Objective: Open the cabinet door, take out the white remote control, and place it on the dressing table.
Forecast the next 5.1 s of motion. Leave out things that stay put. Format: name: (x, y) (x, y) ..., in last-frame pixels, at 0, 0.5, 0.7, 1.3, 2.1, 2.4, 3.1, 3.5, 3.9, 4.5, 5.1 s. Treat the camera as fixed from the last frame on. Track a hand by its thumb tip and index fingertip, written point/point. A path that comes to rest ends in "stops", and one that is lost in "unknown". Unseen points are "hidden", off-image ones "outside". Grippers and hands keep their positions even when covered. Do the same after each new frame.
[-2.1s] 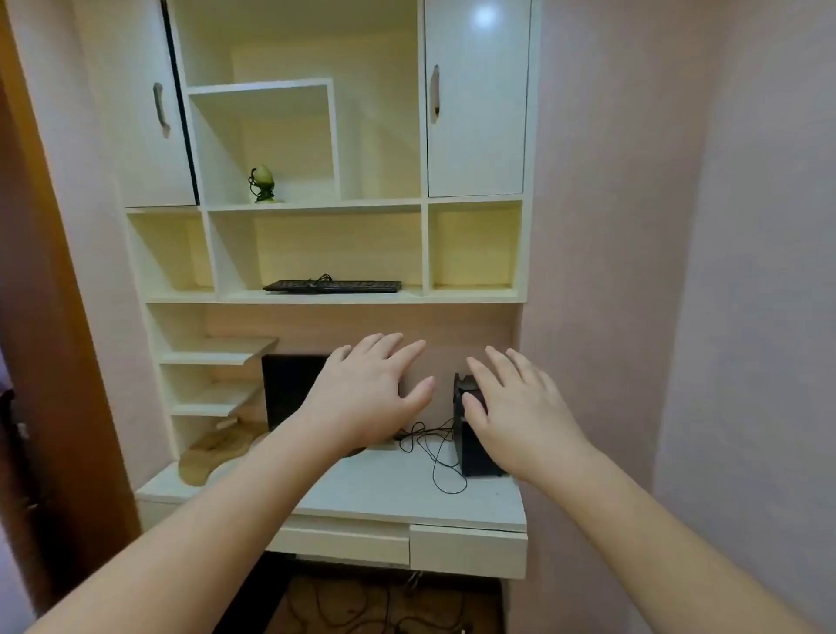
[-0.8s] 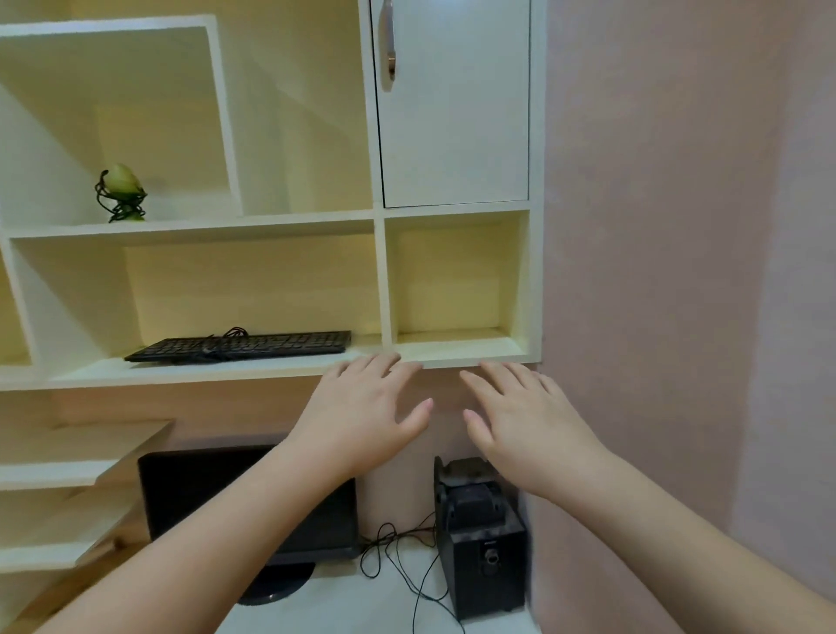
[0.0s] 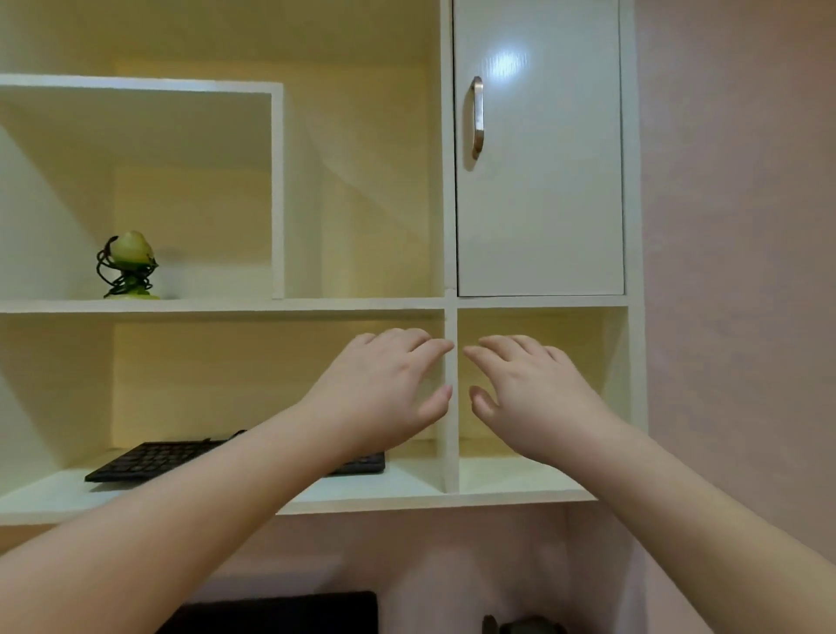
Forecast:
white cabinet door with metal handle: (538, 137) (538, 137) (538, 137) (536, 144) (555, 111) (580, 95) (683, 65) (712, 81) (723, 94) stops
left hand: (456, 378)/(456, 330) (440, 310)/(438, 279) (465, 278)/(455, 240) (463, 271)/(445, 216) (508, 245)/(495, 256) (552, 243)/(538, 243) (719, 275)/(710, 217) (693, 284)/(679, 239) (669, 278)/(644, 236) (571, 314)/(559, 264) (501, 320)/(492, 275)
right hand: (468, 379)/(460, 334) (479, 261)/(472, 241) (492, 212)/(484, 188) (478, 131)/(479, 115) (460, 128)/(508, 100) (509, 135)/(570, 33) (737, 141)/(716, 116) (807, 211)/(789, 177) (772, 208)/(760, 165) (636, 270)/(624, 222) (551, 300)/(539, 266)

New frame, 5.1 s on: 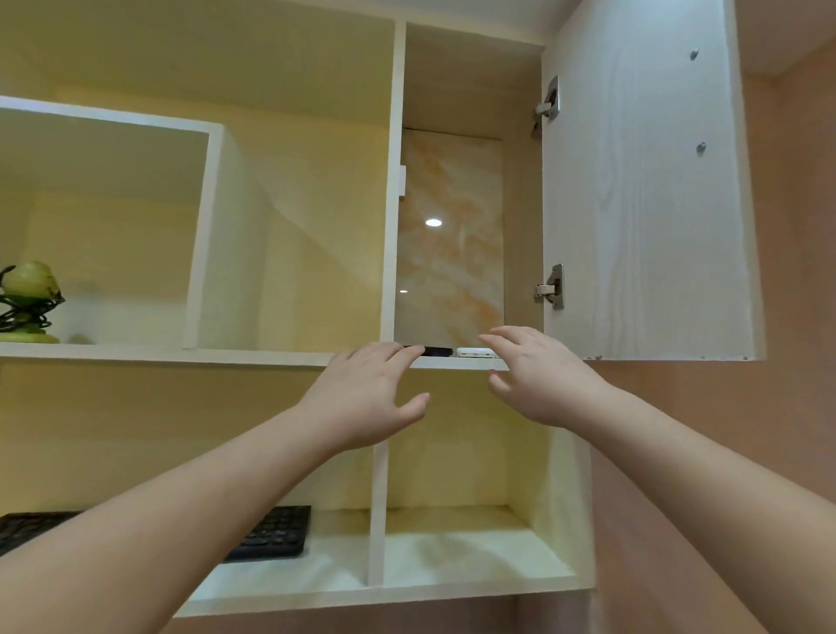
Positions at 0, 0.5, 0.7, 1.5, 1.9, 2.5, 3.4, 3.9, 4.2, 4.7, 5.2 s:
white and orange remote control with logo: (475, 352) (475, 352) (475, 352) (475, 352) (478, 349) (468, 343) (464, 338) (468, 333) (474, 359) (495, 478) outside
left hand: (432, 387)/(427, 336) (459, 379)/(451, 333) (466, 375)/(457, 330) (493, 369)/(483, 332) (501, 349)/(477, 344) (481, 349)/(467, 315) (457, 365)/(463, 313) (447, 365)/(454, 302) (445, 398)/(459, 332) (454, 529)/(458, 462) outside
right hand: (488, 366)/(478, 328) (479, 358)/(477, 329) (487, 350)/(478, 330) (529, 340)/(492, 315) (532, 348)/(497, 324) (537, 348)/(501, 326) (513, 340)/(491, 319) (533, 331)/(500, 330) (534, 357)/(516, 353) (559, 480)/(542, 471) outside

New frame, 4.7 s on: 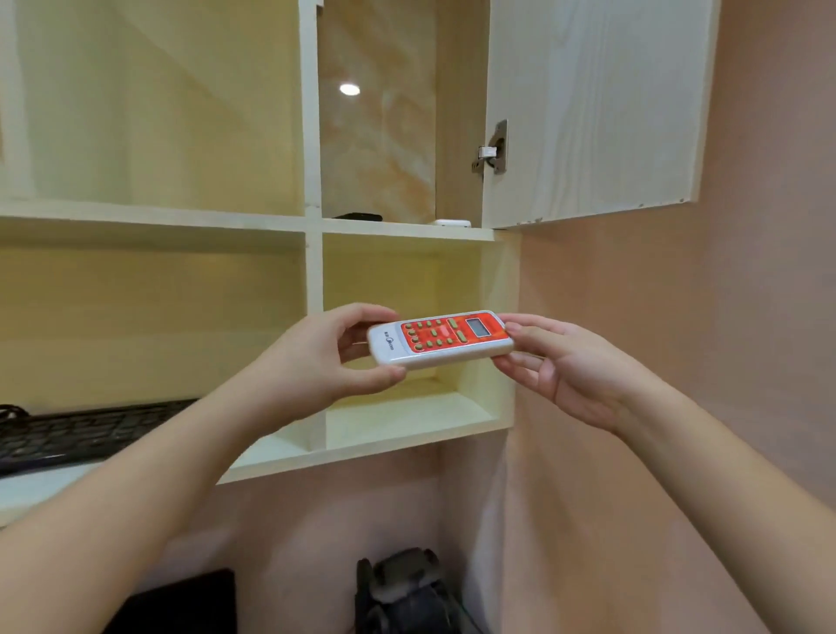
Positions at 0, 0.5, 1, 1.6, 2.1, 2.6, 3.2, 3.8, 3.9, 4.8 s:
white and orange remote control with logo: (440, 339) (527, 492) outside hidden hidden hidden hidden hidden hidden hidden
left hand: (407, 381)/(406, 321) (484, 537)/(488, 468) outside/(792, 619) outside unknown
right hand: (504, 330)/(486, 326) (600, 491)/(576, 477) outside unknown

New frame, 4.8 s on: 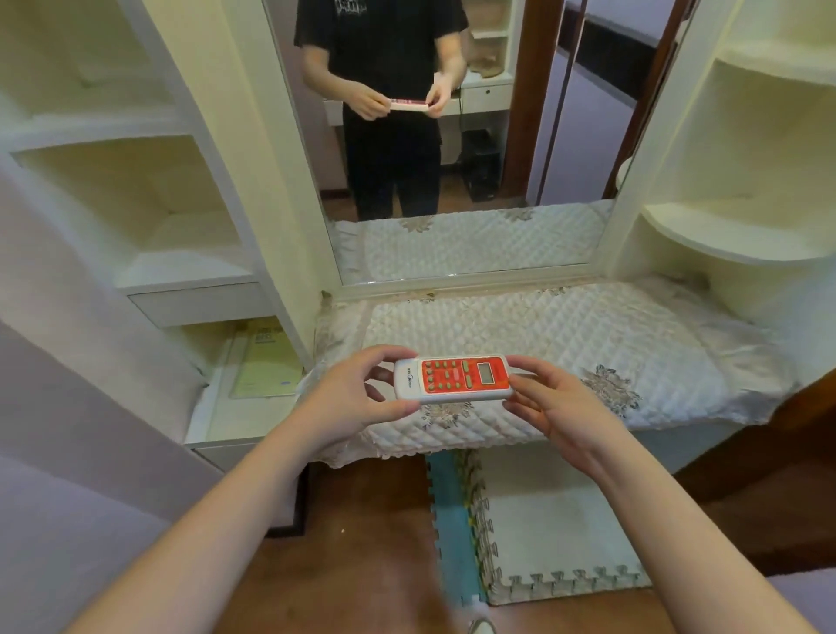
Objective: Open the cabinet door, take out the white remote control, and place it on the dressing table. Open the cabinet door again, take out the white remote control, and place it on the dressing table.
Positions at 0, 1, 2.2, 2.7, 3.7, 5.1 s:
white and orange remote control with logo: (452, 378) (396, 312) (420, 320) stops
left hand: (416, 404)/(417, 356) (369, 326)/(370, 295) (403, 329)/(399, 311) (402, 332)/(389, 315) (387, 329)/(383, 327) (267, 433)/(240, 423)
right hand: (505, 375)/(499, 360) (430, 309)/(428, 303) (450, 318)/(440, 319) (455, 323)/(452, 320) (458, 318)/(452, 316) (297, 413)/(295, 397)

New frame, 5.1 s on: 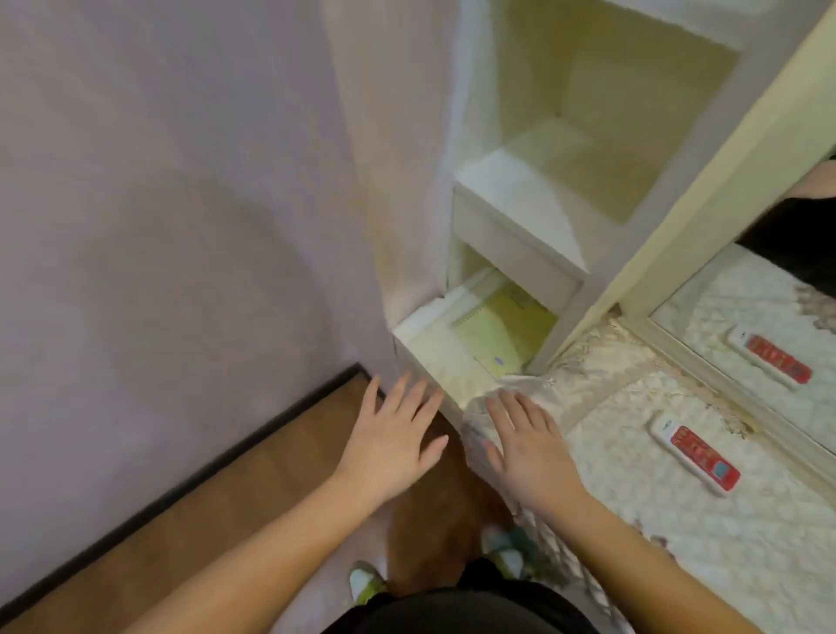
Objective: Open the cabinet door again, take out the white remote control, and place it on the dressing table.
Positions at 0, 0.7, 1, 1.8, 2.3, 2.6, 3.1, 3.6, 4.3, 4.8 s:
left hand: (444, 435)/(433, 393) (112, 515)/(92, 483) (27, 574)/outside outside unknown
right hand: (484, 440)/(494, 410) (179, 462)/(185, 425) (90, 495)/(98, 467) outside unknown

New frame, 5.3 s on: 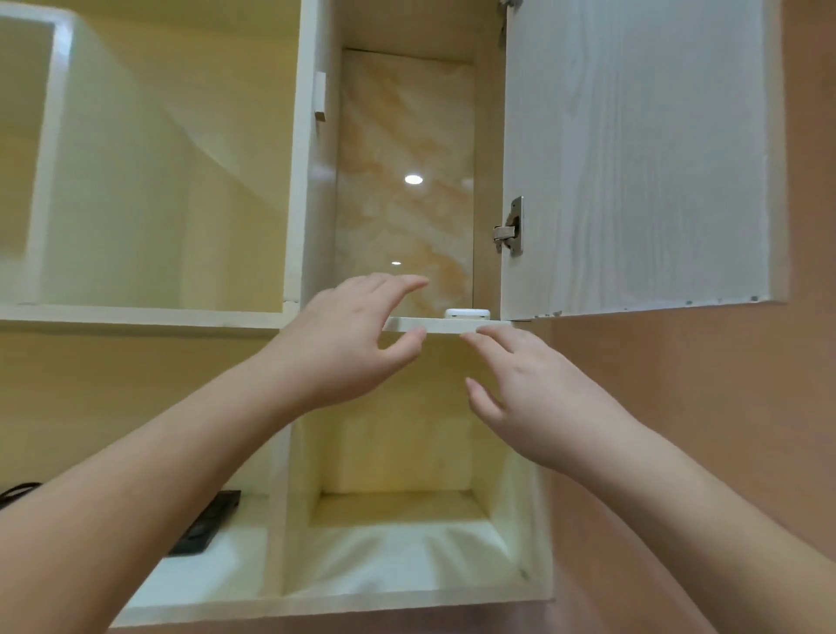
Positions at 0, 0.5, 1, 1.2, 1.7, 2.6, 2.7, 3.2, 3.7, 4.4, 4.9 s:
white and orange remote control: (466, 314) (466, 314) (477, 312) (467, 311) (449, 298) (421, 286) (420, 298) (438, 366) (432, 398) outside hidden
left hand: (429, 327)/(434, 271) (473, 315)/(473, 275) (462, 301)/(476, 307) (466, 304)/(476, 288) (438, 293)/(452, 288) (384, 271)/(401, 264) (381, 292)/(398, 281) (414, 414)/(421, 352) (391, 420)/(402, 370) outside/(493, 563) unknown
right hand: (461, 375)/(461, 335) (464, 354)/(465, 324) (472, 356)/(474, 334) (488, 350)/(486, 330) (491, 331)/(475, 319) (487, 303)/(459, 318) (484, 305)/(458, 322) (493, 357)/(485, 364) (501, 399)/(482, 400) outside unknown

